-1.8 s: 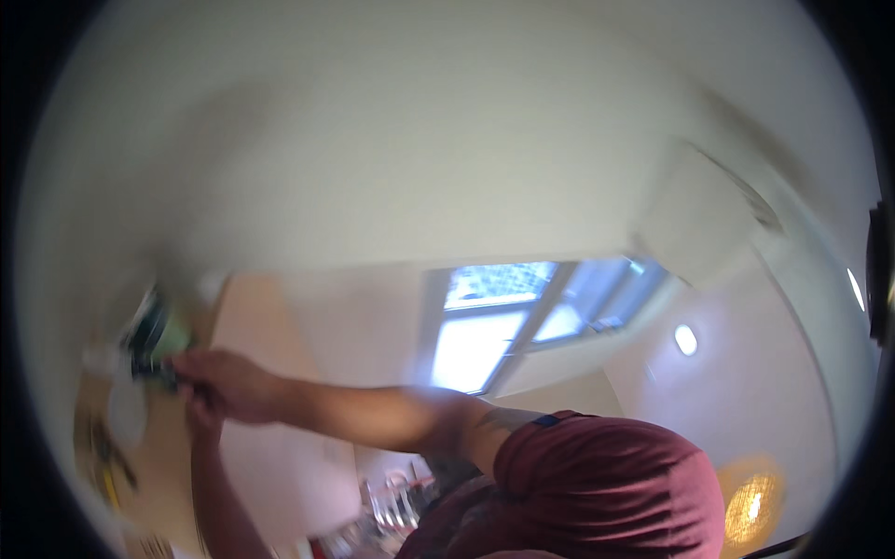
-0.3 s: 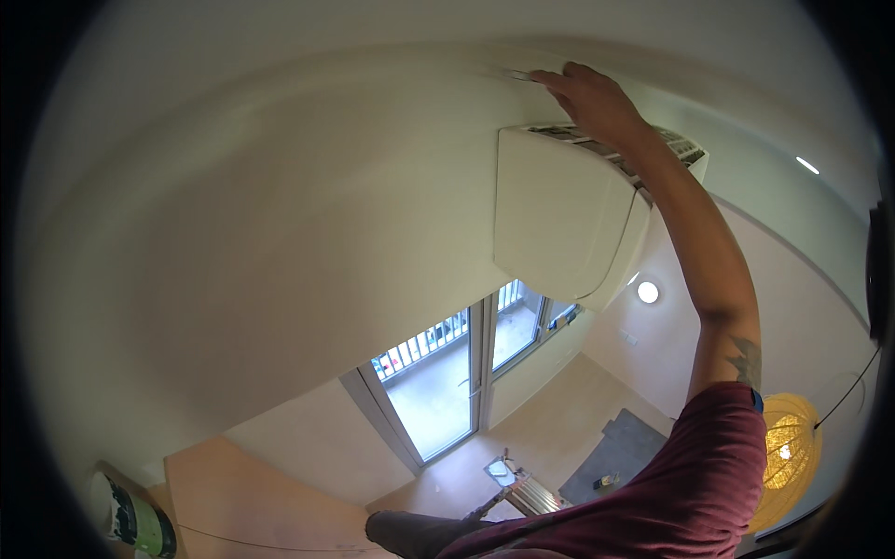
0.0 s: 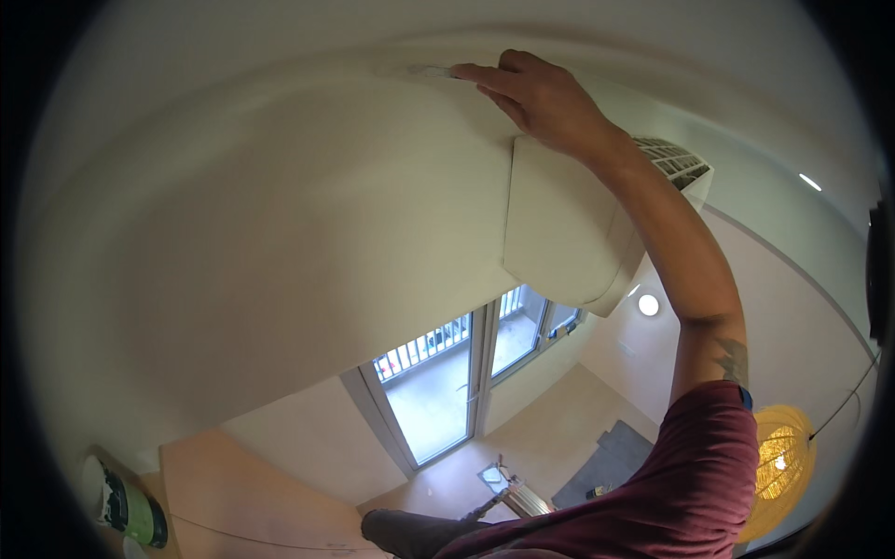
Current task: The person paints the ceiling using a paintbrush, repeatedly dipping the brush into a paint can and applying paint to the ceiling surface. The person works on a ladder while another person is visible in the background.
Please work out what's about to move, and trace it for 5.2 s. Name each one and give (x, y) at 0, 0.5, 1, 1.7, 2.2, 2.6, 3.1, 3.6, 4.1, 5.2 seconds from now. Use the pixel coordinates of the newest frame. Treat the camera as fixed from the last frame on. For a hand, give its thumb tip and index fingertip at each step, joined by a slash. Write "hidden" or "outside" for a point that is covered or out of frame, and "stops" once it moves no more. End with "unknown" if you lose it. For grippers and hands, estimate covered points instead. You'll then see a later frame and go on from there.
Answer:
small paintbrush: (445, 73) (477, 65) (497, 65) (516, 65) (530, 71) (538, 71) (450, 72) (449, 61) (459, 59) (472, 61)
right hand: (496, 93)/(468, 71) (513, 82)/(491, 63) (527, 79)/(510, 61) (543, 79)/(530, 63) (554, 80)/(542, 66) (561, 83)/(549, 68) (497, 91)/(473, 71) (490, 76)/(462, 58) (491, 70)/(476, 54) (502, 70)/(487, 57)

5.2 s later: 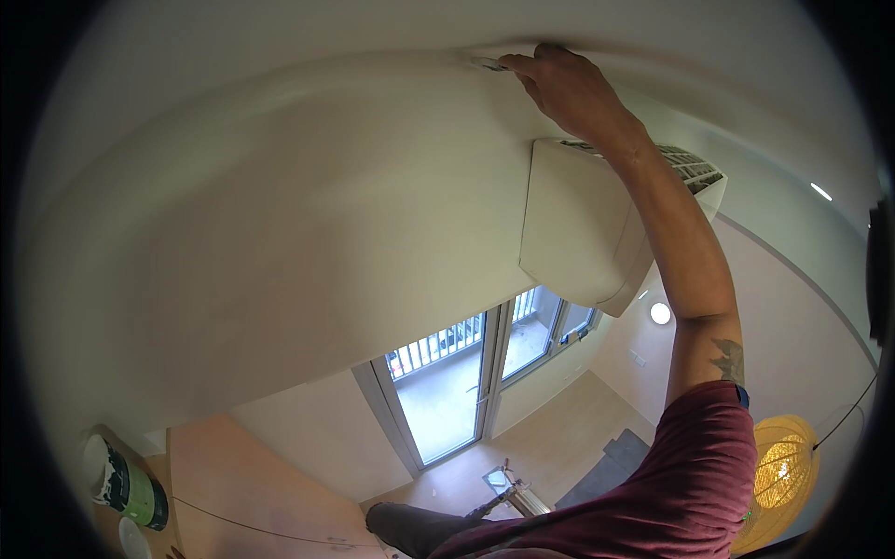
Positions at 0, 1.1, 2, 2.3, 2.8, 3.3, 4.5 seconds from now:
small paintbrush: (496, 64) (515, 67) (528, 70) (535, 71) (550, 73) (518, 87) (485, 65)
right hand: (524, 74)/(510, 61) (543, 76)/(528, 62) (557, 78)/(545, 65) (562, 79)/(550, 67) (569, 81)/(559, 70) (553, 96)/(534, 76) (514, 75)/(500, 60)

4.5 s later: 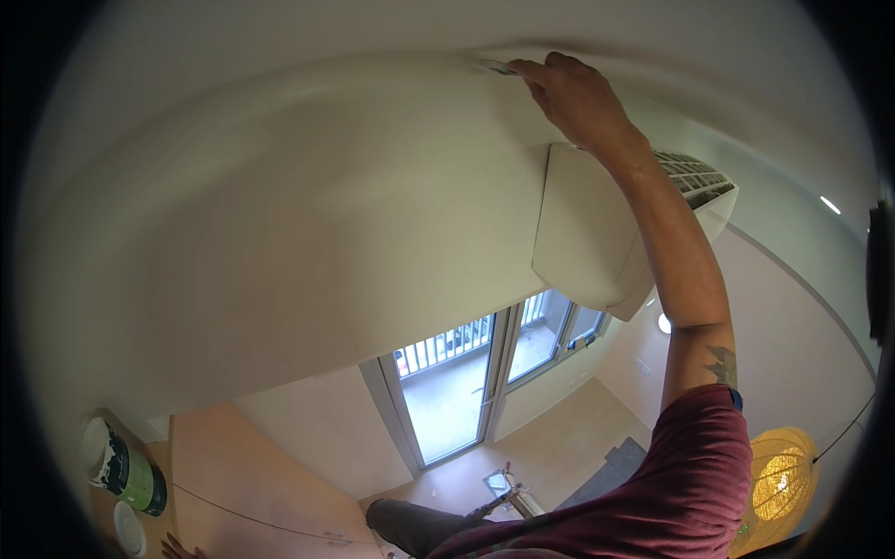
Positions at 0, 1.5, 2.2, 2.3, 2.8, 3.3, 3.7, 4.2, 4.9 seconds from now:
small paintbrush: (503, 68) (522, 70) (535, 73) (536, 75) (544, 77) (555, 78) (575, 84) (486, 85) (565, 91)
right hand: (532, 79)/(519, 63) (549, 81)/(535, 66) (560, 83)/(547, 69) (562, 84)/(549, 69) (569, 87)/(557, 72) (577, 87)/(565, 73) (594, 92)/(585, 78) (518, 85)/(511, 74) (595, 101)/(582, 89)

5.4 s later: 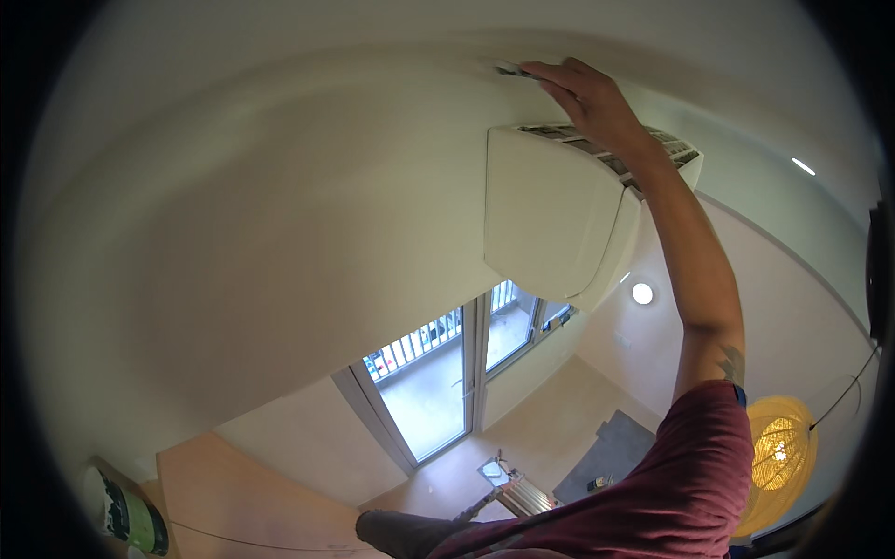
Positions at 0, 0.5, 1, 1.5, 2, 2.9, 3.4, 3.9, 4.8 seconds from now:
small paintbrush: (515, 71) (509, 59) (528, 62) (533, 64) (538, 65) (552, 69) (562, 75) (519, 76) (545, 67)
right hand: (547, 85)/(529, 66) (537, 74)/(523, 59) (550, 74)/(538, 60) (555, 74)/(544, 61) (559, 74)/(548, 62) (570, 76)/(560, 65) (578, 80)/(571, 73) (544, 79)/(534, 68) (565, 74)/(554, 63)

